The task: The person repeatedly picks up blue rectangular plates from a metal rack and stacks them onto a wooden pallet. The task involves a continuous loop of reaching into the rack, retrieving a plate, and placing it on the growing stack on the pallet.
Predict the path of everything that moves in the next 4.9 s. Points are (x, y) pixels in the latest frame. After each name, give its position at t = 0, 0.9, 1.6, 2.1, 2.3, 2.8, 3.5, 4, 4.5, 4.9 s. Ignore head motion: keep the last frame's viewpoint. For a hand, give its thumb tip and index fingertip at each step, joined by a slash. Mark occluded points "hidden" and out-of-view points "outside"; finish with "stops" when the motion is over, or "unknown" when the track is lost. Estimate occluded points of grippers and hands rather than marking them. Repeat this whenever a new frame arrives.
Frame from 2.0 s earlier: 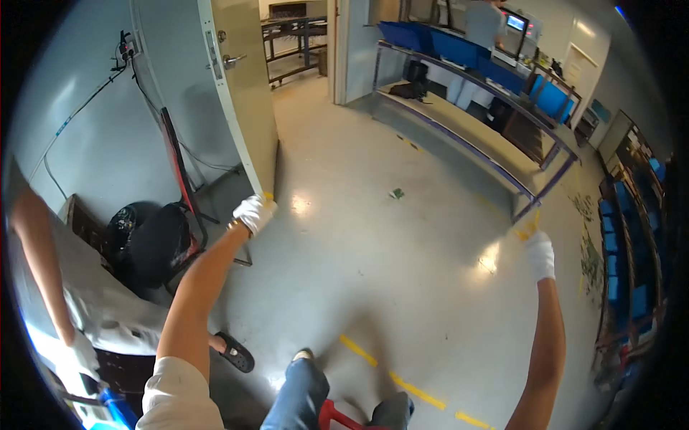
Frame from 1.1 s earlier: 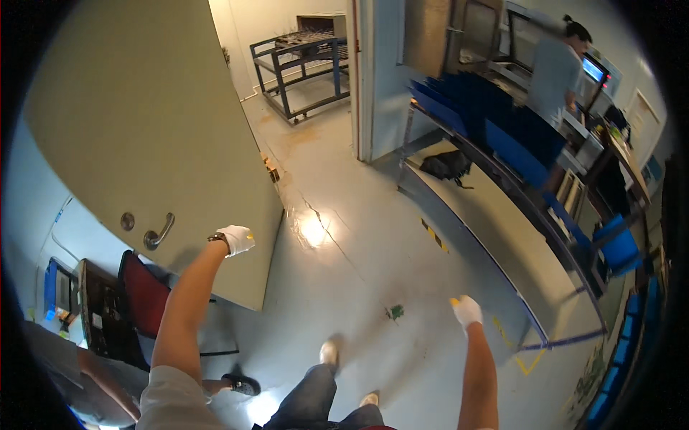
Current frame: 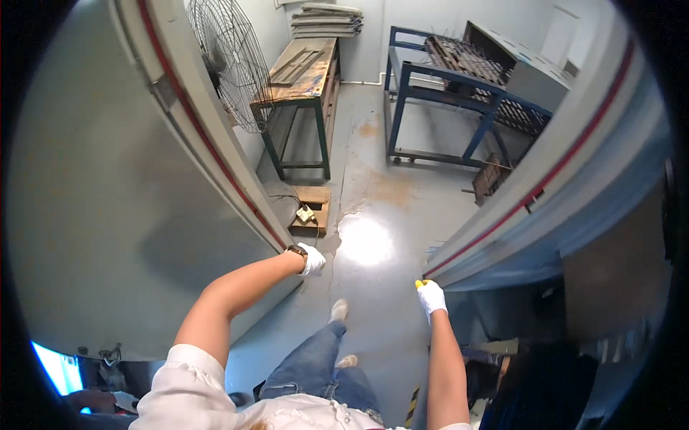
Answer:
left hand: (311, 267)/(310, 267) (349, 136)/(345, 135) (347, 145)/(343, 151) (348, 178)/(346, 187) (337, 122)/(335, 128) (342, 82)/(343, 85) (379, 59)/(379, 62) (392, 56)/(403, 58) stops
right hand: (418, 283)/(424, 284) (427, 153)/(432, 163) (387, 56)/(388, 55) (395, 63)/(402, 67) (395, 58)/(400, 61) (405, 55)/(406, 59) (410, 54)/(413, 57) (393, 50)/(396, 53) (339, 49)/(334, 50) (340, 43)/(342, 45)

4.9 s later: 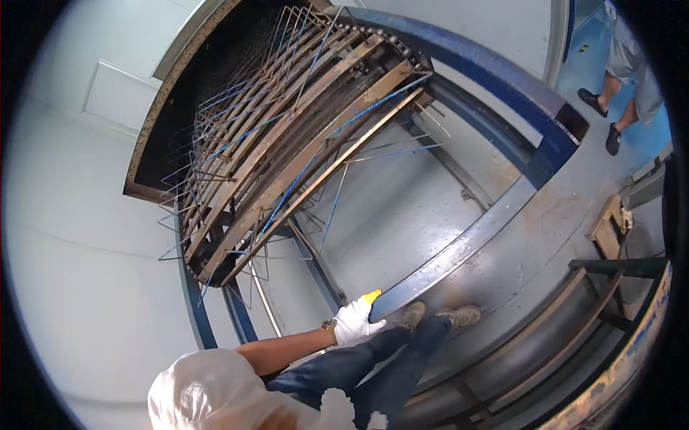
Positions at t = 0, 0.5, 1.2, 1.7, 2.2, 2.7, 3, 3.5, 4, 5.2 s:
left hand: (384, 321)/(378, 292) (383, 319)/(375, 289) (383, 320)/(378, 291) (383, 322)/(374, 293) (380, 323)/(373, 292) (380, 318)/(377, 286) (388, 296)/(390, 261) (367, 261)/(363, 262) (401, 298)/(402, 299) (380, 333)/(385, 327)
right hand: outside outside outside (487, 429)/outside (504, 411)/outside outside outside/(491, 428) unknown

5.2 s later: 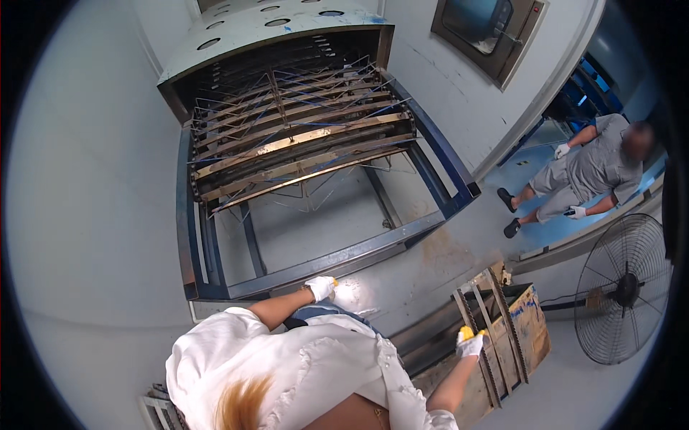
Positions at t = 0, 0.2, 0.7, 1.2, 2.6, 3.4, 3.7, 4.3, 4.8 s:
left hand: (334, 286)/(335, 285) (337, 290)/(339, 288) (339, 298)/(337, 296) (329, 302)/(328, 300) (304, 274)/(295, 268) (297, 279)/(293, 272) (299, 283)/(287, 275) (295, 279)/(281, 272) (291, 275)/(280, 267)
right hand: (481, 331)/(468, 326) (487, 344)/(477, 336) (481, 339)/(473, 336) (480, 330)/(478, 327) (455, 358)/(450, 358) (452, 347)/(447, 352) (449, 358)/(443, 362) (446, 367)/(449, 366) (443, 364)/(447, 363)

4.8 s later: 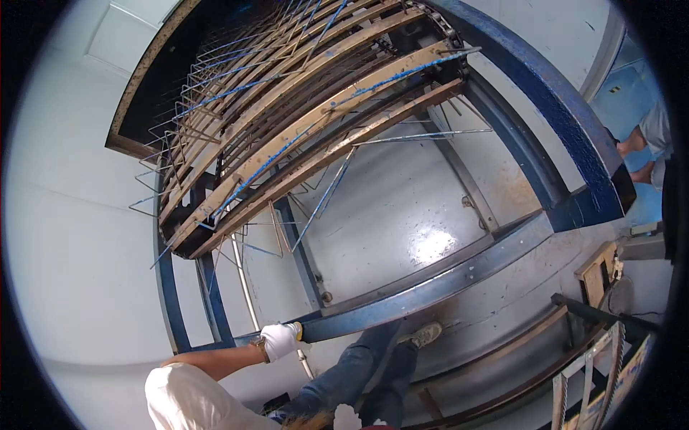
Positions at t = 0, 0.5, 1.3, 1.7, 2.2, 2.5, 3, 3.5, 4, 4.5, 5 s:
left hand: (306, 347)/(294, 334) (312, 347)/(296, 333) (327, 325)/(332, 305) (211, 12)/(220, 37) (287, 83)/(281, 83) (325, 342)/(309, 320) (293, 317)/(287, 310) (293, 317)/(293, 307) (301, 321)/(300, 314) (304, 322)/(299, 307) (302, 326)/(297, 306)
right hand: outside outside outside outside outside outside outside outside outside/(520, 428) (516, 424)/(527, 415) outside/(525, 427)

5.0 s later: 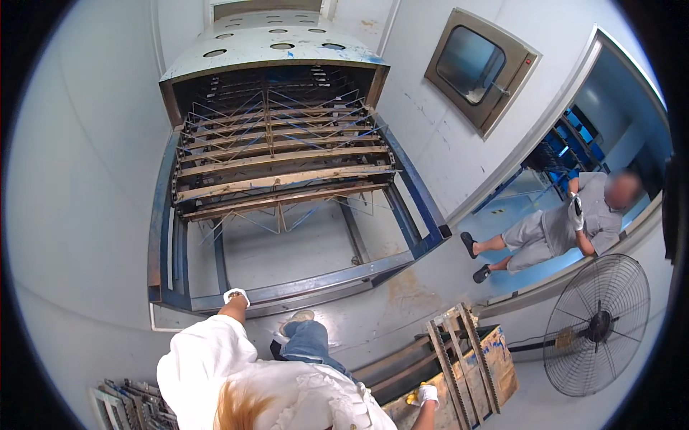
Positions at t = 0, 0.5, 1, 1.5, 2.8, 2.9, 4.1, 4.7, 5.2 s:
left hand: (246, 307)/(239, 294) (242, 306)/(238, 299) (240, 308)/(236, 298) (239, 305)/(238, 304) (240, 307)/(239, 303) (237, 307)/(236, 303) (246, 309)/(244, 300) (307, 159)/(302, 137) (317, 124)/(295, 129)
right hand: (415, 398)/(421, 392) (418, 392)/(420, 391) (415, 399)/(420, 395) (417, 395)/(420, 394) (420, 392)/(420, 394) (418, 391)/(418, 392) (419, 394)/(421, 396) (430, 386)/(418, 389) (429, 385)/(417, 387)

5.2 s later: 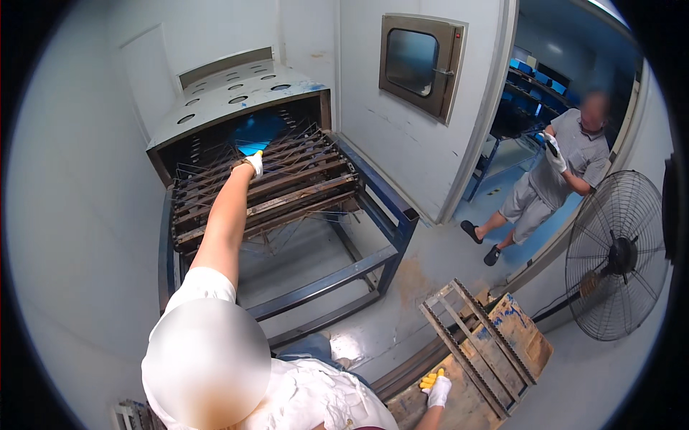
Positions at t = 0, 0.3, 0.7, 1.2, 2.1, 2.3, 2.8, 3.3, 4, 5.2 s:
blue rectangular plate: (258, 131) (258, 131) (258, 131) (258, 131) (258, 131) (258, 131) (258, 131) (258, 131) (256, 139) (335, 133)
left hand: (266, 155)/(253, 163) (261, 172)/(250, 176) (252, 191)/(258, 175) (334, 330)/(328, 335) (347, 305)/(346, 312) (327, 292)/(328, 298) (283, 304)/(284, 309) (282, 297)/(282, 302) (220, 209)/(225, 209) (294, 167)/(305, 170)
right hand: (443, 371)/(432, 375) (441, 371)/(430, 376) (445, 370)/(433, 376) (444, 380)/(432, 385) (399, 327)/(391, 328) (368, 289)/(362, 291) (318, 223)/(314, 227) (298, 140)/(299, 140) (272, 122)/(275, 127) (404, 160)/(394, 165)

